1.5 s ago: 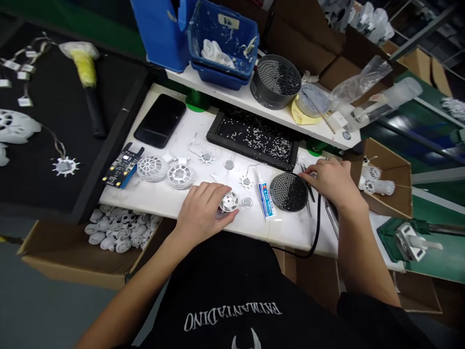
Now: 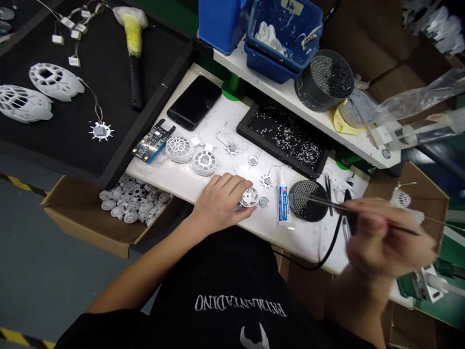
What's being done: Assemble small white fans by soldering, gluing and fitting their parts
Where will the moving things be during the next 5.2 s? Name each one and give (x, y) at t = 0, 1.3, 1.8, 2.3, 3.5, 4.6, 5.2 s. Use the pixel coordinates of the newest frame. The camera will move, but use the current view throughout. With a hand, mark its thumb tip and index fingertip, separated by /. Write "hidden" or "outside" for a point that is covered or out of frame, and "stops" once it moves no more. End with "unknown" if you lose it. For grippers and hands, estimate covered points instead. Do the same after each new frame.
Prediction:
thin metal hand tool: (363, 214) (270, 201) (270, 203) (278, 209) (335, 220) stops
blue and black circuit tester: (153, 142) (153, 142) (153, 142) (153, 142) (153, 142) (150, 160) (209, 191)
left hand: (254, 205)/(250, 187) (255, 205)/(250, 188) (254, 204)/(250, 187) (255, 205)/(249, 187) (244, 209)/(248, 186) (156, 169)/(147, 154) (201, 202)/(214, 182)
right hand: (346, 218)/(332, 216) (264, 204)/(263, 206) (264, 204)/(261, 205) (275, 210)/(269, 208) (350, 221)/(361, 206) (218, 191)/(218, 196) (229, 188)/(222, 191)

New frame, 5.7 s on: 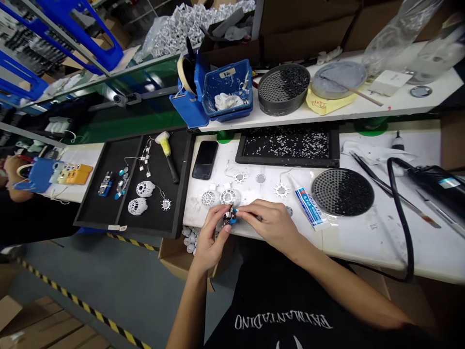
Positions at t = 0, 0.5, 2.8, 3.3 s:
blue and black circuit tester: (230, 215) (230, 217) (237, 212) (249, 224)
left hand: (228, 226)/(230, 207) (230, 227)/(233, 208) (237, 230)/(231, 205) (247, 236)/(243, 211)
right hand: (240, 213)/(234, 212) (241, 213)/(238, 218) (288, 230)/(295, 194) (297, 229)/(306, 196)

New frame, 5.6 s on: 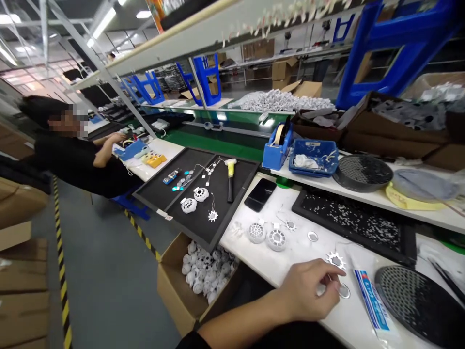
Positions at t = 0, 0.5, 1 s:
left hand: (338, 290)/(347, 276) (340, 290)/(348, 277) outside

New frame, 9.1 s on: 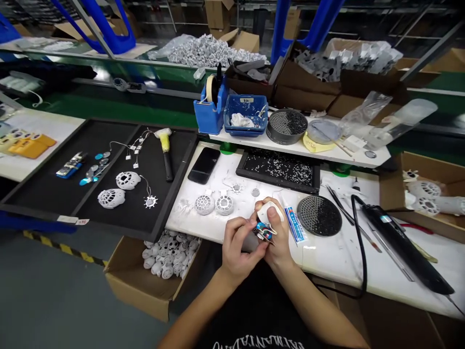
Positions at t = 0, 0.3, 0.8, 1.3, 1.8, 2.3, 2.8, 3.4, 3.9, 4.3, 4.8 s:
white cylindrical fan housing: (270, 213) (267, 215) (257, 220) hidden hidden hidden hidden hidden hidden hidden hidden
blue and black circuit tester: (263, 233) (248, 239) (227, 242) (227, 234) (225, 232) (225, 231) (203, 218) (186, 201) stops
left hand: (262, 239)/(254, 222) (248, 247)/(245, 229) (230, 246)/(231, 232) (225, 241)/(226, 224) (228, 241)/(228, 218) (230, 241)/(227, 219) (208, 222)/(204, 206) (210, 169)/(199, 155) (209, 162)/(203, 152) (212, 165)/(198, 147) (213, 165)/(198, 145)
right hand: (268, 207)/(264, 205) (257, 223)/(260, 201) (244, 220)/(261, 200) (232, 231)/(230, 227) (232, 229)/(230, 229) (232, 228)/(230, 229) (232, 226)/(231, 227) (232, 226)/(231, 228) (229, 230)/(232, 231) (230, 229)/(231, 231) (244, 222)/(240, 223)

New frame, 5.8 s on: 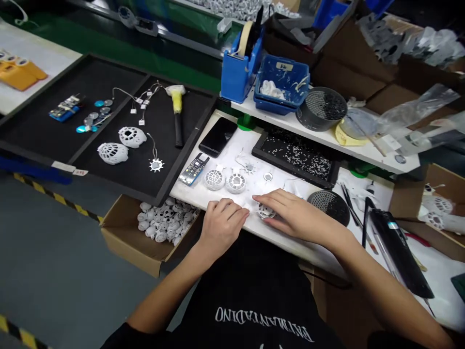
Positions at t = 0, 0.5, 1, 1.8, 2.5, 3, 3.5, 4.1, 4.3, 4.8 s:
white cylindrical fan housing: (266, 210) (264, 218) stops
white star-shaped wired fan part: (249, 168) (249, 168) (244, 165) (274, 200) (265, 214) stops
white star-shaped wired fan part: (284, 193) (284, 193) (284, 193) (284, 193) (284, 193) (284, 193) (284, 193) (284, 193) (284, 193) (219, 155)
left hand: (246, 214)/(249, 212) (263, 234)/(260, 209) (266, 230)/(264, 210) (267, 225)/(264, 207) (263, 224)/(260, 190) (264, 224)/(261, 191) (268, 227)/(265, 197) (265, 226)/(268, 208) (265, 226)/(267, 207) (267, 229)/(266, 208)
right hand: (267, 220)/(252, 200) (274, 201)/(273, 183) (255, 174)/(241, 161) (273, 209)/(269, 189) (269, 224)/(262, 203) (267, 224)/(261, 203) (283, 221)/(279, 208) (291, 203)/(289, 189) (281, 199)/(282, 185) (216, 170)/(212, 149)

